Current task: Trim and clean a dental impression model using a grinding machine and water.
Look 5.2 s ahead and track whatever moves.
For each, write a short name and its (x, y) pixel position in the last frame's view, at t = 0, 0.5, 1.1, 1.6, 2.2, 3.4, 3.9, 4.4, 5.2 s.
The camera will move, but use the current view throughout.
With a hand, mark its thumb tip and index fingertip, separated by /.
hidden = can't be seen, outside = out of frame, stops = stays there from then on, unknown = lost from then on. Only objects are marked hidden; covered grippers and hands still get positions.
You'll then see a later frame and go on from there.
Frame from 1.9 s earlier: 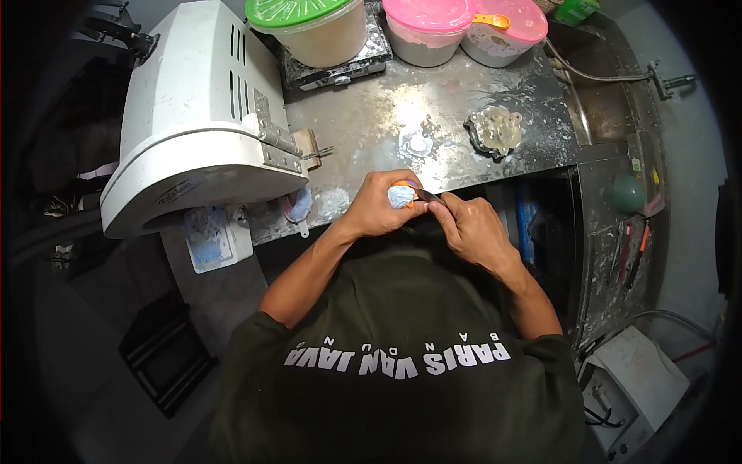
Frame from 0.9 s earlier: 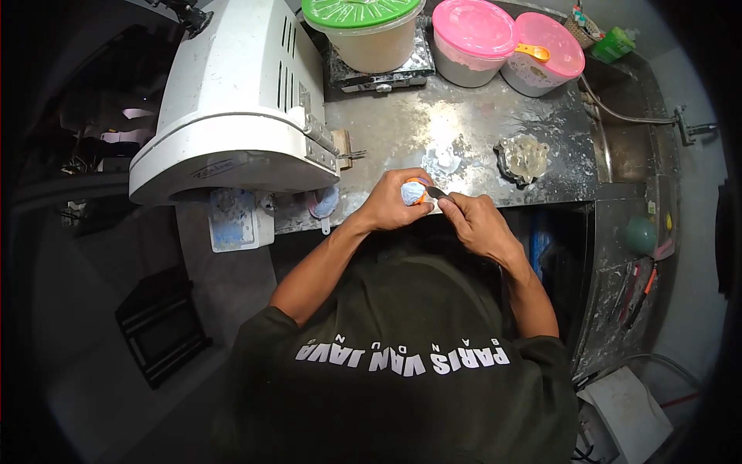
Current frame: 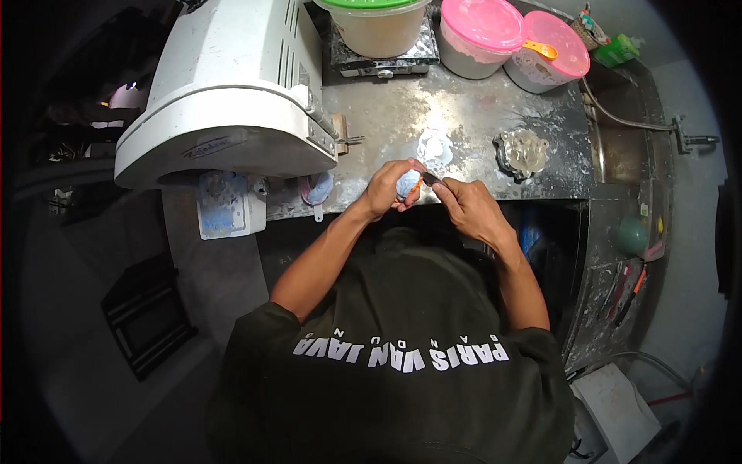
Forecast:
light blue dental model: (407, 183) (408, 175) (392, 165) (397, 170) (398, 165) (414, 166) (429, 178) (438, 171) (411, 150)
orange impression tray with blue handle: (408, 193) (403, 188) (395, 184) (395, 190) (397, 185) (397, 169) (397, 174) (397, 174) hidden
black-handled plaster knife: (434, 181) (428, 184) (421, 189) (420, 192) (421, 196) (474, 177) (471, 173) (475, 173) (469, 176)
left hand: (410, 157)/(425, 176) (400, 155)/(424, 161) (383, 151)/(406, 150) (387, 154)/(408, 158) (385, 150)/(408, 154) (423, 166)/(404, 164) (405, 176)/(406, 156) (391, 175)/(392, 161) (409, 157)/(408, 138)
right hand: (438, 186)/(448, 200) (462, 173)/(469, 179) (432, 197)/(437, 192) (431, 201)/(440, 196) (432, 200)/(436, 189) (438, 172)/(435, 168) (437, 165)/(426, 169) (449, 168)/(440, 161) (429, 165)/(427, 153)

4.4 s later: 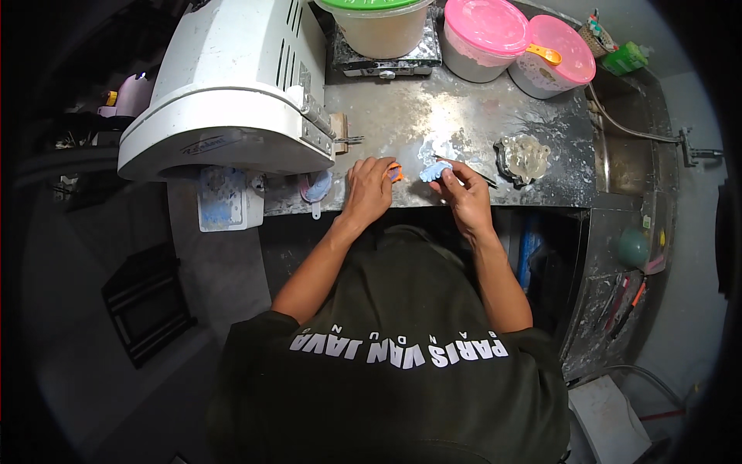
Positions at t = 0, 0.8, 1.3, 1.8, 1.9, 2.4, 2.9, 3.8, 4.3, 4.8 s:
light blue dental model: (435, 172) (407, 150) (404, 132) (436, 142) (454, 134) (440, 165) (263, 236) (217, 200) (212, 185) (212, 183)
orange impression tray with blue handle: (394, 173) hidden hidden hidden (372, 188) stops
left hand: (388, 174)/(390, 160) (404, 157)/(405, 138) (399, 131)/(400, 120) (433, 142)/(431, 131) (452, 132)/(446, 122) (431, 166)/(423, 151) (265, 246)/(251, 228) (220, 126)/(231, 120) (228, 112)/(237, 109) (203, 196)/(202, 198)
right hand: (446, 169)/(437, 162) (423, 165)/(423, 153) (667, 128)/(666, 125) (695, 127)/(697, 123) (676, 143)/(678, 140) (682, 123)/(683, 122) (287, 246)/(262, 236) (224, 207)/(215, 202) (217, 194)/(208, 191) (218, 186)/(214, 183)

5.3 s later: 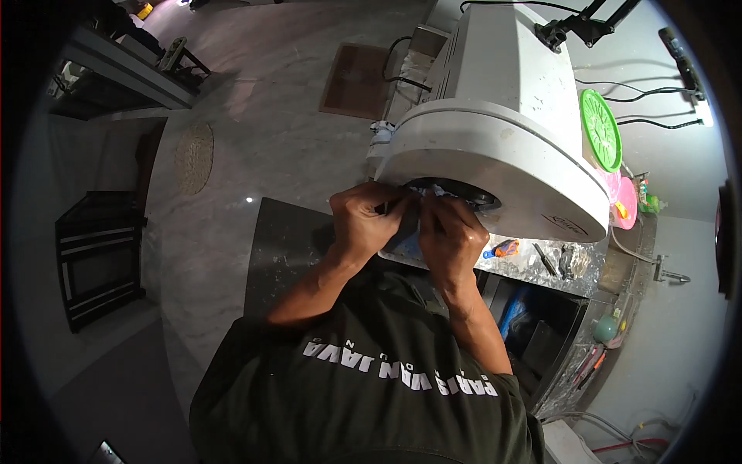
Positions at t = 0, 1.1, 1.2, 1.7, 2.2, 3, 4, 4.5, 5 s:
left hand: (409, 195)/(405, 189) (408, 200)/(411, 193) (408, 200)/(414, 194) (408, 204)/(413, 199) (414, 220)/(413, 218) (406, 218)/(406, 210) (408, 195)/(405, 194) (404, 188)/(404, 192) (406, 197)/(409, 195)
right hand: (431, 201)/(431, 194) (433, 206)/(433, 193) (433, 206)/(433, 194) (438, 208)/(433, 196) (438, 217)/(434, 198) (438, 218)/(440, 210) (446, 203)/(448, 199) (449, 204)/(449, 197) (448, 212)/(449, 207)

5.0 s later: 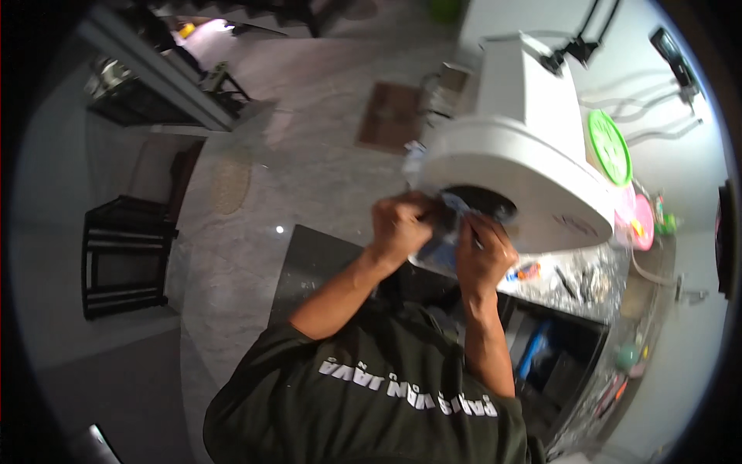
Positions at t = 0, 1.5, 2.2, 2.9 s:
light blue dental model: (453, 208) (451, 213) (447, 205) (457, 238)
left hand: (436, 208)/(439, 206) (428, 227)/(439, 217) (388, 186)/(403, 191) (438, 158)/(449, 158)
right hand: (472, 221)/(473, 216) (443, 226)/(461, 222) (437, 211)/(455, 216) (460, 244)/(469, 237)

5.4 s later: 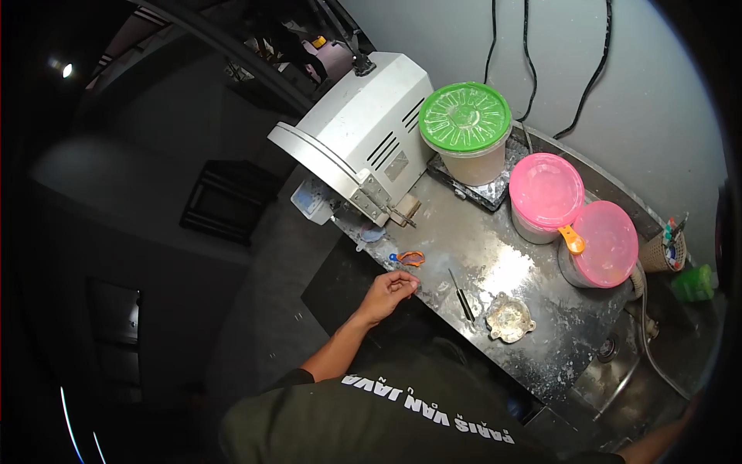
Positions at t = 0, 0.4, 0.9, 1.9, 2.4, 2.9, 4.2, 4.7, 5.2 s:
light blue dental model: hidden hidden hidden hidden hidden hidden hidden (641, 402) (649, 389)
left hand: (414, 285)/(417, 283) (425, 279)/(428, 276) (430, 287)/(432, 286) (343, 460)/(370, 454) (395, 462)/outside (477, 460)/(482, 462) (446, 301)/(449, 303) (555, 378)/(552, 374) (657, 371)/(651, 359)

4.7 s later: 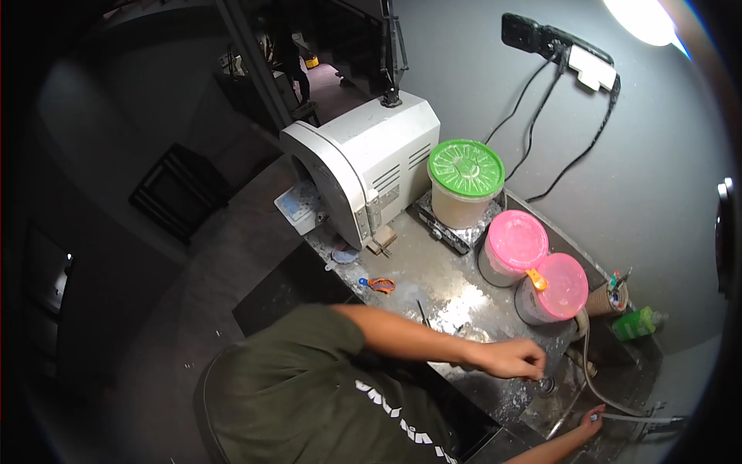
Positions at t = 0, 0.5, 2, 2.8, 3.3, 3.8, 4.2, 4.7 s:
light blue dental model: (596, 416) (607, 398) (651, 430) (663, 429) (622, 410) (549, 349) (542, 331) (548, 332)
orange impression tray with blue handle: (380, 285) (380, 285) hidden (381, 272) (391, 273) (426, 267) (436, 269) (460, 277)
left hand: (538, 377)/(532, 375) (615, 378)/(606, 372) (548, 297)/(552, 290) (376, 276)/(377, 259) (390, 282)/(386, 270) (429, 277)/(428, 264) (440, 278)/(439, 267) (472, 291)/(470, 275)
right hand: (602, 411)/(604, 407) (620, 388)/(616, 390) (657, 418)/(657, 411) (669, 419)/(669, 412) (631, 394)/(632, 392) (562, 337)/(558, 328) (553, 320)/(549, 302) (559, 321)/(557, 304)

